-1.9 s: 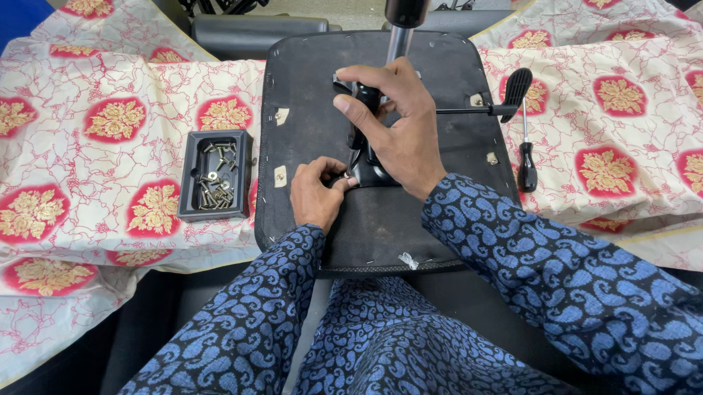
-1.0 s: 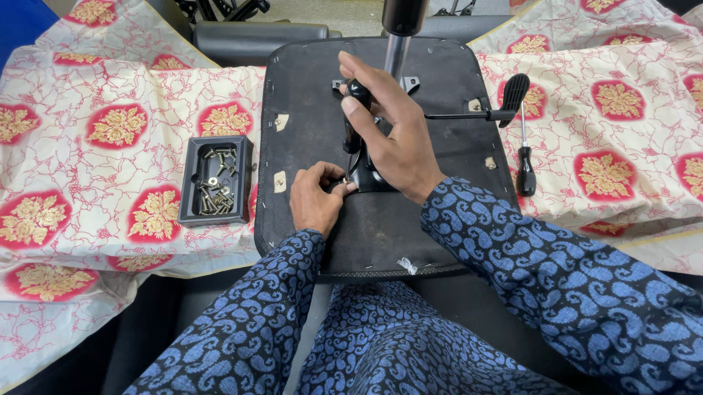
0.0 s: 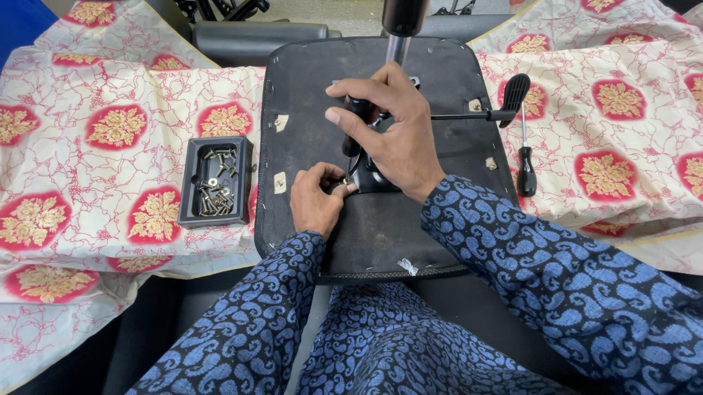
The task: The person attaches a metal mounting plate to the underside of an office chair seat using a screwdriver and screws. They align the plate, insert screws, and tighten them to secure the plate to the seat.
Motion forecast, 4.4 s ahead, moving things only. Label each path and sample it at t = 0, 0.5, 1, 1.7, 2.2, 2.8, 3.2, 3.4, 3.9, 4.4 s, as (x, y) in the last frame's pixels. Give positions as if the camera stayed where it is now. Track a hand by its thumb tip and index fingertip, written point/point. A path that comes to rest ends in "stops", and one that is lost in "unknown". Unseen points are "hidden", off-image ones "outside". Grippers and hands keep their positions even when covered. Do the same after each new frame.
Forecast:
right hand: (335, 116)/(336, 95) (341, 112)/(334, 75) (353, 107)/(337, 69) (360, 100)/(342, 66) (342, 108)/(338, 90) (347, 99)/(336, 80) (360, 85)/(343, 69) (354, 85)/(338, 52) (344, 100)/(339, 87) (334, 115)/(318, 94)

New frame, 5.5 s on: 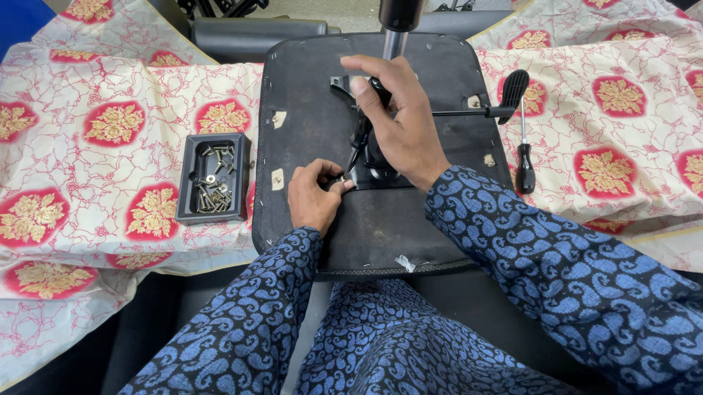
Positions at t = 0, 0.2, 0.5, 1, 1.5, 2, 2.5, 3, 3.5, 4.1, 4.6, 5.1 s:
right hand: (356, 87)/(346, 65) (363, 91)/(350, 38) (334, 116)/(326, 87) (348, 95)/(334, 49) (352, 90)/(337, 64) (335, 112)/(332, 89) (347, 102)/(337, 61) (371, 88)/(359, 45) (331, 118)/(330, 95) (343, 106)/(334, 67) (358, 92)/(351, 42) (360, 94)/(345, 67)

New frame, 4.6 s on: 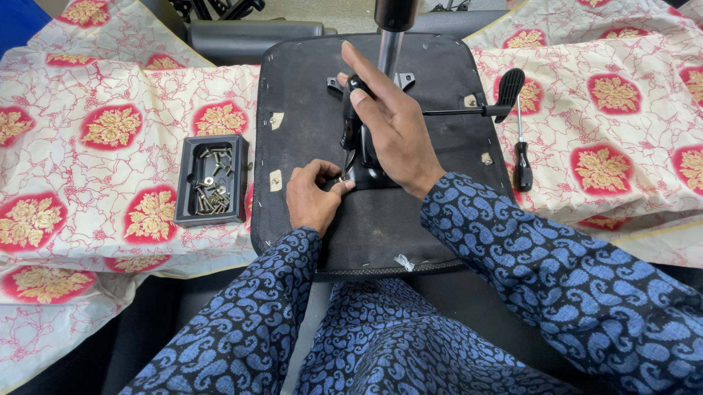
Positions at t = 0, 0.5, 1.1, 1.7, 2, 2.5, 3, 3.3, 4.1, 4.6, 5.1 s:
right hand: (355, 92)/(349, 42) (358, 94)/(342, 67) (335, 111)/(334, 90) (332, 115)/(325, 94) (363, 97)/(342, 65) (336, 114)/(335, 95) (337, 108)/(326, 82) (369, 83)/(357, 52) (365, 102)/(358, 53) (340, 110)/(336, 84) (333, 117)/(334, 89)

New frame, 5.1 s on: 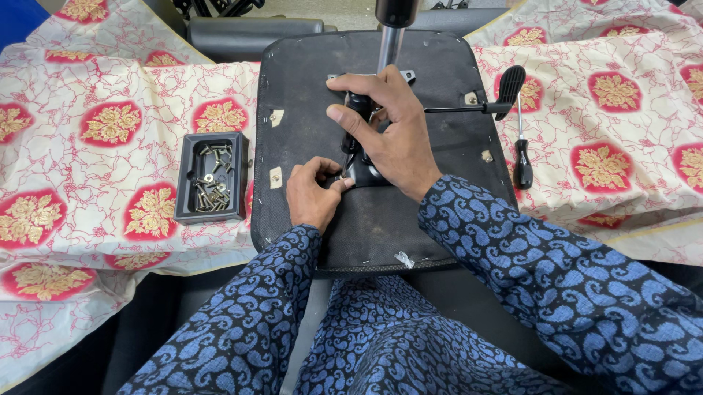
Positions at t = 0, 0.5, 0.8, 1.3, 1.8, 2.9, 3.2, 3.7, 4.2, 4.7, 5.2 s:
right hand: (334, 115)/(335, 86) (344, 109)/(336, 65) (339, 111)/(335, 81) (339, 121)/(331, 90) (355, 115)/(339, 73) (356, 118)/(334, 79) (343, 123)/(327, 92) (356, 113)/(343, 70) (351, 115)/(341, 76) (353, 121)/(336, 78) (347, 136)/(339, 106)

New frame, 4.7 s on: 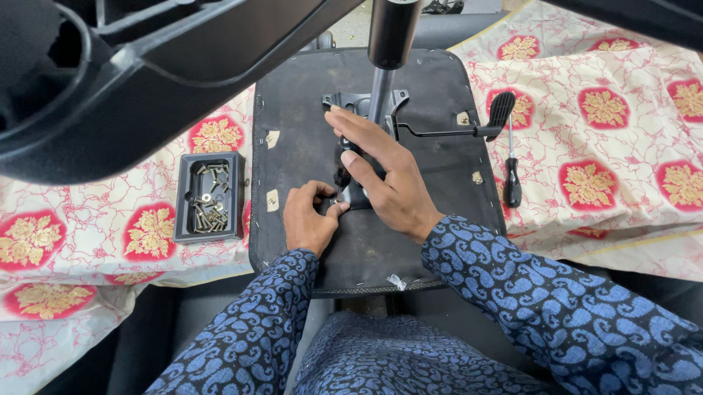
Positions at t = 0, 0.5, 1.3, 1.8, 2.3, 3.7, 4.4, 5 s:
right hand: (348, 159)/(332, 120) (342, 168)/(334, 139) (341, 157)/(322, 118) (353, 160)/(335, 120) (355, 145)/(339, 111) (339, 155)/(338, 132) (358, 132)/(346, 100) (348, 148)/(335, 118)

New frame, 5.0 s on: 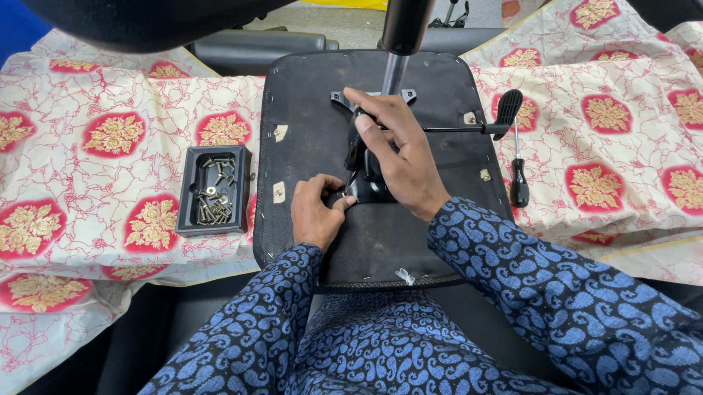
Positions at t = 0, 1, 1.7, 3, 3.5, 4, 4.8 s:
right hand: (360, 124)/(347, 93) (348, 134)/(342, 107) (357, 126)/(345, 90) (362, 122)/(351, 86) (367, 127)/(350, 94) (364, 120)/(355, 82) (354, 128)/(348, 95)

